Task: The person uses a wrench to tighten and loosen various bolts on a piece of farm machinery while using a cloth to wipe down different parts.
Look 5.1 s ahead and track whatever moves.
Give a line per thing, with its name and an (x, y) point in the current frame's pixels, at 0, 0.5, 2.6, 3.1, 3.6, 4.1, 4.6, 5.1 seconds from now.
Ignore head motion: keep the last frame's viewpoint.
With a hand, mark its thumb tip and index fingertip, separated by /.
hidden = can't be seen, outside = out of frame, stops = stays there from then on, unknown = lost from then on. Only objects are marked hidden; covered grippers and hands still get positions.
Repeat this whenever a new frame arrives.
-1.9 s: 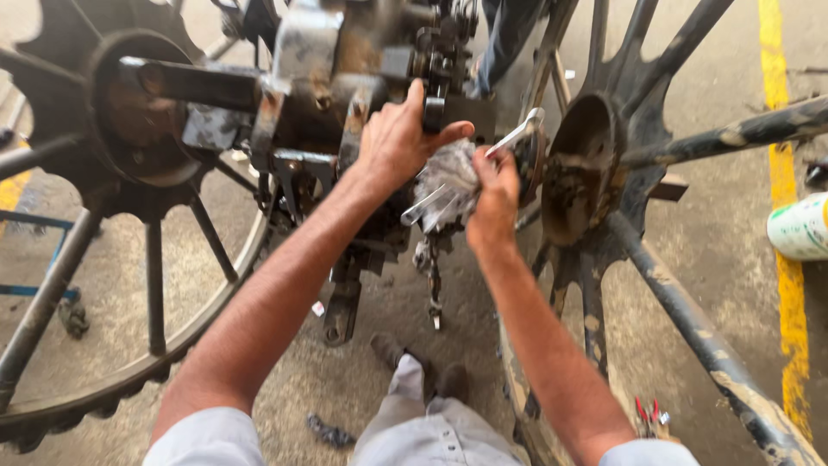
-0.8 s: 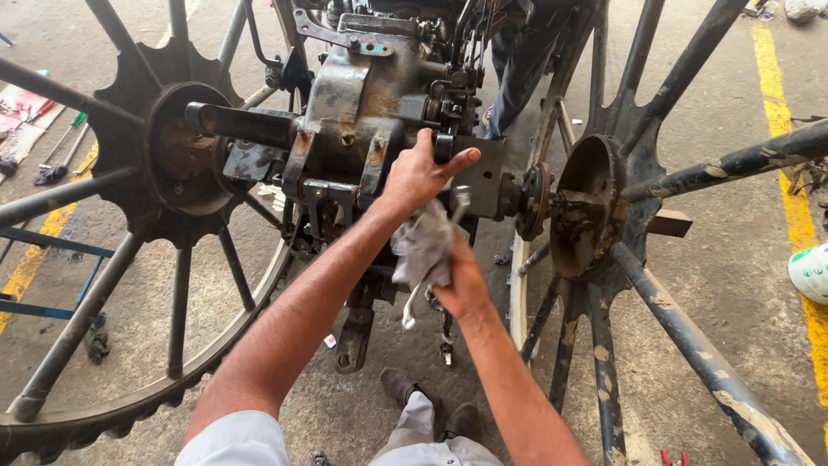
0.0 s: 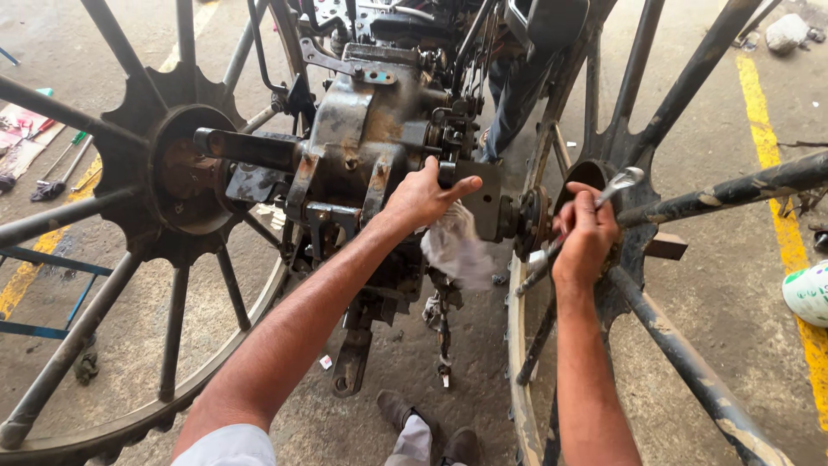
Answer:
silver combination wrench: (578, 228) (460, 225) (455, 218) (460, 219) (399, 263) (440, 228) (414, 250) (435, 234)
grey-white cloth: (455, 249) (432, 236) hidden hidden hidden hidden hidden hidden
black metal lift arm: (248, 148) (248, 148) hidden hidden (228, 159) (237, 153) stops
right hand: (579, 193)/(565, 189) (459, 199)/(450, 180) (457, 215)/(452, 218) (464, 216)/(463, 223) (394, 244)/(387, 242) (446, 236)/(437, 244) (411, 240)/(404, 241) (436, 243)/(428, 249)

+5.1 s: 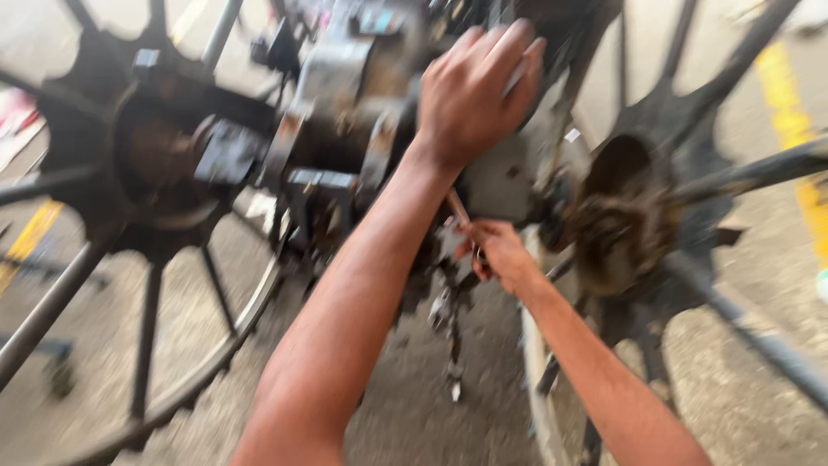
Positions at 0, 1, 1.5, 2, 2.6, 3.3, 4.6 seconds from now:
silver combination wrench: (462, 217) (490, 176) (466, 205) (472, 199) (480, 193) (492, 172) (498, 170)
black metal lift arm: (207, 93) (229, 99) (222, 105) (208, 91) (206, 97) (211, 100) (219, 115)
left hand: (531, 54)/(521, 45) (519, 59)/(513, 57) (517, 60)/(514, 52) (518, 58)/(508, 59) (515, 57)/(504, 60) (515, 63)/(506, 64) (504, 66)/(501, 61)
right hand: (464, 227)/(453, 235) (507, 181)/(511, 199) (487, 231)/(472, 225) (411, 218)/(400, 218) (491, 195)/(486, 210) (509, 184)/(510, 195) (520, 179)/(528, 180)

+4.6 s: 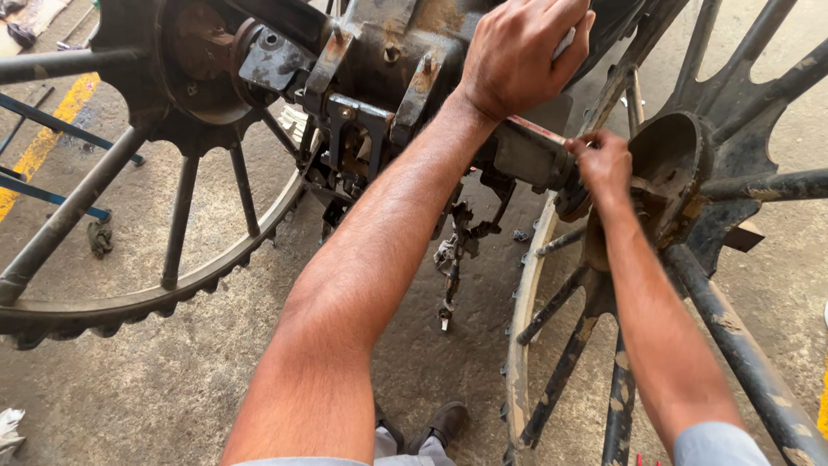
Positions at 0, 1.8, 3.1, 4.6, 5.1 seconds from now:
silver combination wrench: (543, 133) (502, 170) (525, 147) (506, 169) (527, 144)
black metal lift arm: (278, 16) (271, 7) (281, 18) (279, 10) outside
right hand: (564, 148)/(572, 150) (511, 189)/(510, 187) (543, 155)/(533, 164) (507, 172)/(493, 179) (534, 147)/(533, 168)

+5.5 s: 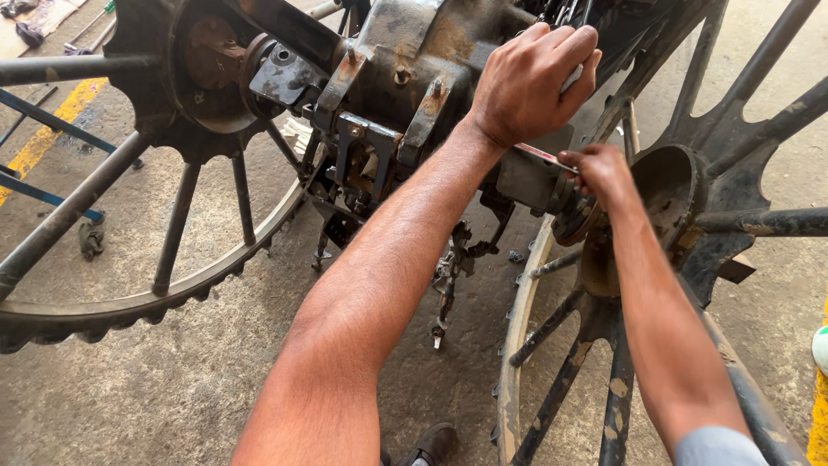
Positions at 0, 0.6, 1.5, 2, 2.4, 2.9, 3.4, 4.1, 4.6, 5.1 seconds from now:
silver combination wrench: (543, 157) (538, 161) (530, 168) (543, 151) (522, 169) (496, 190) (527, 163) (506, 179) (543, 158) (544, 149)
black metal lift arm: (287, 26) (283, 14) (299, 29) (289, 17) (289, 22) (287, 28) (298, 32) stops
right hand: (562, 157)/(561, 164) (451, 200)/(444, 197) (555, 178)/(544, 187) (567, 159)/(566, 166) (424, 186)/(414, 184) (502, 200)/(487, 204) (542, 174)/(538, 180) (515, 188)/(503, 200) (562, 165)/(562, 173) (560, 151)/(566, 162)

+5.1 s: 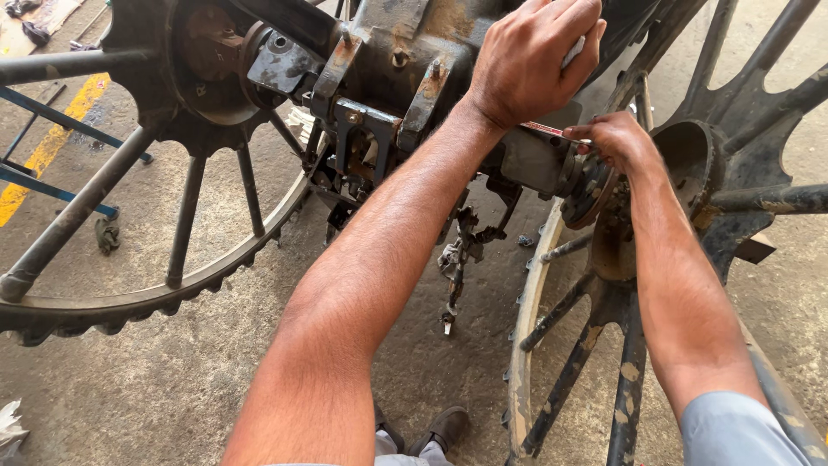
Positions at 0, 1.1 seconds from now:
silver combination wrench: (550, 131) (473, 196)
black metal lift arm: (291, 18) (271, 1)
right hand: (566, 133)/(574, 144) (476, 176)/(468, 179)

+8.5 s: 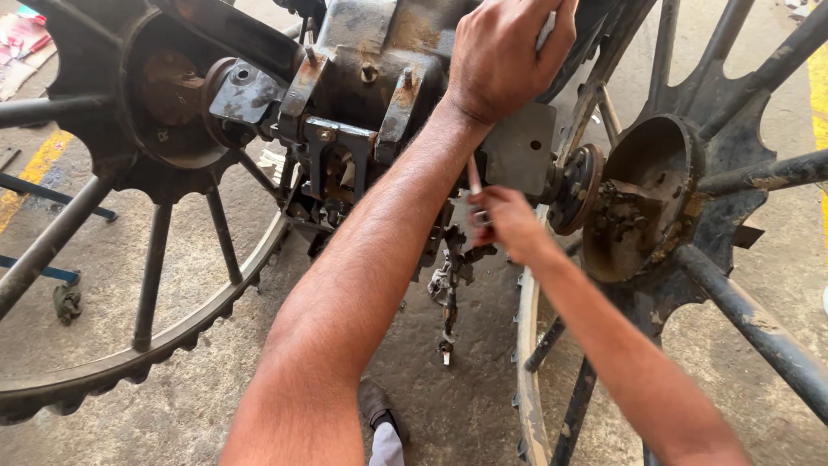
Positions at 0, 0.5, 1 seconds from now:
silver combination wrench: (475, 181) (500, 164) (463, 196)
right hand: (478, 194)/(466, 201) (516, 184)/(511, 192) (464, 179)/(449, 193)

